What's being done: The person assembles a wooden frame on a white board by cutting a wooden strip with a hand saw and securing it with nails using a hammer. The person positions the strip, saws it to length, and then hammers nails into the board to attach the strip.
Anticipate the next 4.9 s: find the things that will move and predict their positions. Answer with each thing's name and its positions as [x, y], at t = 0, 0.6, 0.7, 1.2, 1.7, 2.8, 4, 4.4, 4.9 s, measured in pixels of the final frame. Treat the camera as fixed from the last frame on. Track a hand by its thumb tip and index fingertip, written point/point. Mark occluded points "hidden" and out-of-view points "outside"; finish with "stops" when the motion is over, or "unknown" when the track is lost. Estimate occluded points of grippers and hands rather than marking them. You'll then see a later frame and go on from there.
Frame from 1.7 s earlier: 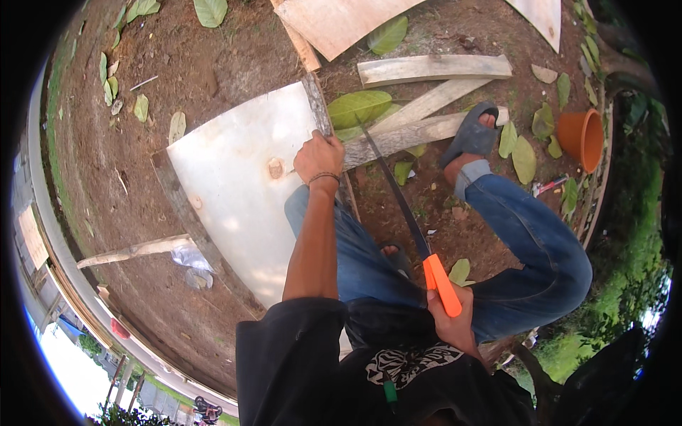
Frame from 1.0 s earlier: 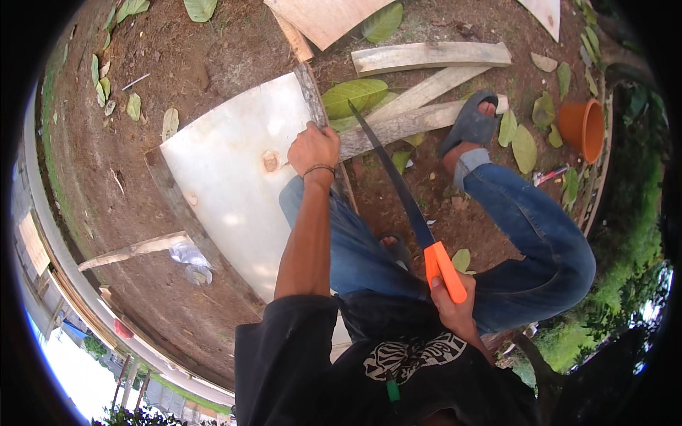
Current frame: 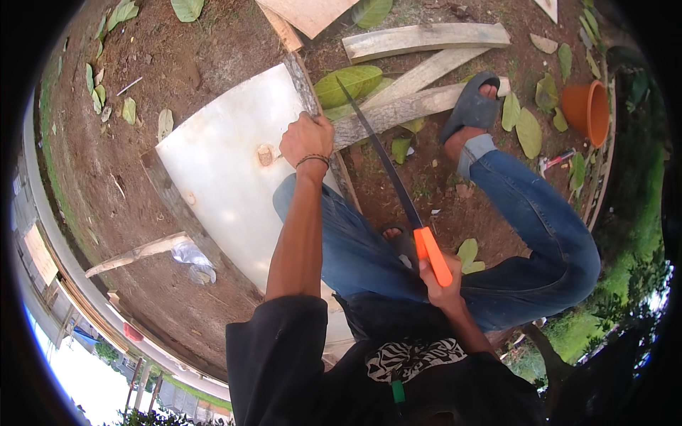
hand saw with orange handle: [404, 195] [378, 140] [401, 188] [396, 197] [391, 183] [383, 161] [392, 194] [393, 207] [392, 198]
wooden strip with bark edge: [407, 110] [403, 107] [396, 111] [393, 114] [396, 114] [395, 112] stops
left hand: [316, 119]/[308, 128] [322, 118]/[311, 127] [325, 119]/[312, 129] [310, 116]/[301, 120] [312, 117]/[302, 122] [311, 114]/[302, 121] [305, 110]/[295, 123] stops
right hand: [417, 249]/[411, 246] [406, 213]/[407, 219] [419, 248]/[417, 248] [408, 247]/[411, 254] [414, 248]/[416, 251] [395, 222]/[397, 227] [406, 247]/[408, 250] [410, 261]/[412, 263] [403, 247]/[408, 251]

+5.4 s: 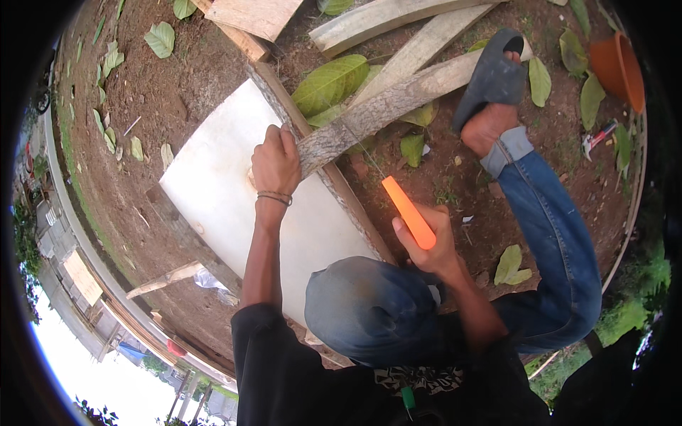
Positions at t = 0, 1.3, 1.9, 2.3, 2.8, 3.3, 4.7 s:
hand saw with orange handle: [376, 167] [411, 226] [413, 210] [415, 185] [388, 162] [375, 147] [408, 202]
left hand: [281, 122]/[279, 139] [289, 115]/[280, 128] [299, 116]/[287, 126] [299, 112]/[292, 127] [290, 114]/[285, 127] [290, 115]/[285, 127] [290, 121]/[283, 124]
right hand: [401, 234]/[405, 236] [431, 289]/[435, 288] [436, 277]/[441, 280] [445, 271]/[451, 276] [417, 247]/[418, 248] [406, 219]/[414, 227] [419, 259]/[422, 259]

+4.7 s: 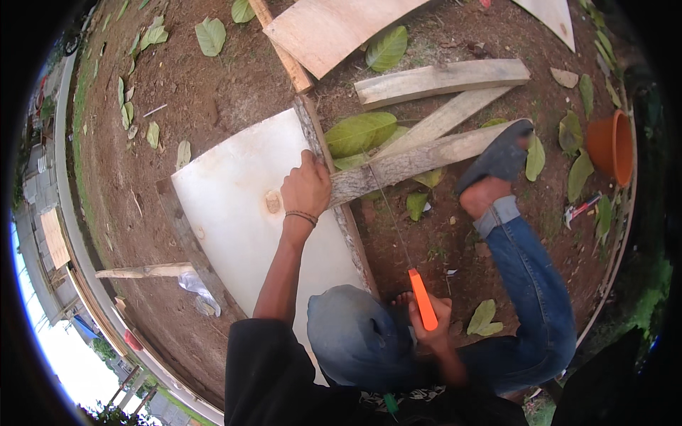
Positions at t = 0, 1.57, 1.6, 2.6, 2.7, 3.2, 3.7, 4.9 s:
hand saw with orange handle: [405, 251] [421, 257] [425, 263] [466, 238] [463, 237] [446, 235] [449, 250] [432, 264]
wooden strip with bark edge: [413, 163] [410, 161] [406, 156] [415, 153] [415, 154] [410, 148] [422, 137] [423, 150]
left hand: [316, 161]/[308, 162] [316, 180]/[314, 171] [313, 179]/[311, 171] [313, 176]/[313, 168] [312, 175]/[312, 168] [310, 171]/[312, 187] [309, 163]/[307, 160] [322, 183]/[312, 169]
right hand: [408, 301]/[411, 301] [441, 325]/[444, 332] [446, 332]/[449, 339] [491, 325]/[495, 334] [488, 311]/[492, 320] [458, 298]/[465, 303] [461, 314]/[462, 324] [445, 326]/[448, 333]

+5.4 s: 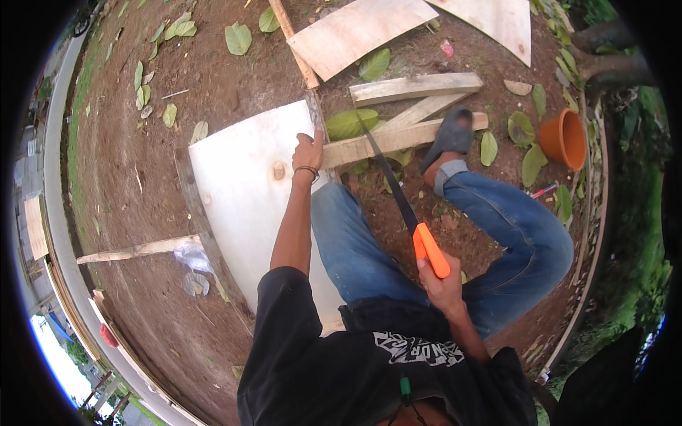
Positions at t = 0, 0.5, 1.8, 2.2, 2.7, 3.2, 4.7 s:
hand saw with orange handle: [405, 207] [404, 207] [402, 214] [406, 229] [398, 196] [400, 204] [389, 191]
right hand: [420, 261]/[423, 268] [418, 262]/[417, 264] [414, 267]/[415, 268] [416, 284]/[424, 291] [414, 258]/[411, 254] [411, 255]/[405, 245] [399, 251]/[404, 257]

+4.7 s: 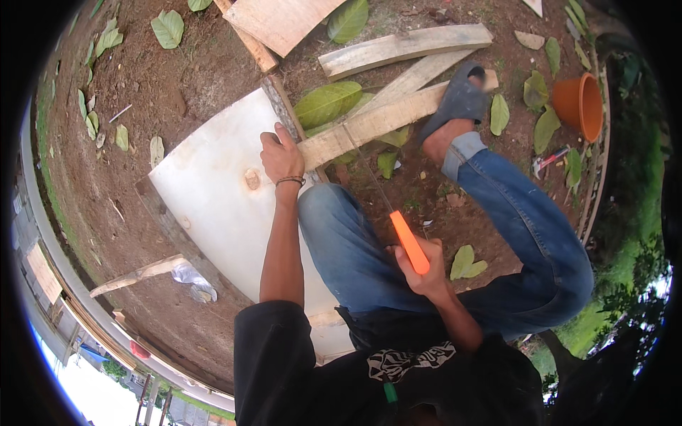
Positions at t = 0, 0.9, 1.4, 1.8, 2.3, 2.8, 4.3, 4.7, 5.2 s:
hand saw with orange handle: [384, 195] [387, 198] [397, 235] [395, 225] [395, 211] [372, 177] [371, 173] [393, 211] [382, 191]
left hand: [278, 122]/[279, 141] [275, 121]/[277, 142] [274, 122]/[276, 144] [279, 119]/[279, 141] [282, 117]/[279, 140] [277, 113]/[277, 136] [276, 113]/[272, 133] [272, 115]/[267, 133] [278, 116]/[275, 133]
right hand: [403, 270]/[409, 274] [404, 260]/[404, 262] [411, 281]/[414, 282] [407, 275]/[415, 282] [408, 269]/[405, 264] [392, 249]/[394, 252] [400, 257]/[401, 259] [403, 264]/[404, 262] [403, 256]/[405, 261]

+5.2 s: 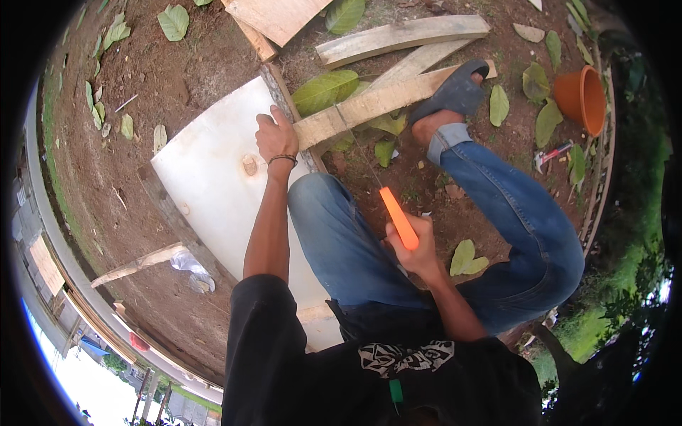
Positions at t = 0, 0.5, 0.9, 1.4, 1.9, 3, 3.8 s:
hand saw with orange handle: [376, 177] [405, 224] [395, 197] [394, 186] [365, 137] [405, 216] [370, 131]
left hand: [277, 104]/[275, 122] [275, 112]/[275, 124] [277, 114]/[277, 122] [281, 119]/[280, 125] [284, 117]/[284, 124] [283, 122]/[283, 131] [290, 114]/[290, 123]
right hand: [397, 243]/[399, 248] [414, 271]/[410, 264] [412, 258]/[409, 252] [416, 250]/[423, 261] [396, 213]/[405, 225] [418, 272]/[422, 277] [407, 213]/[415, 224]

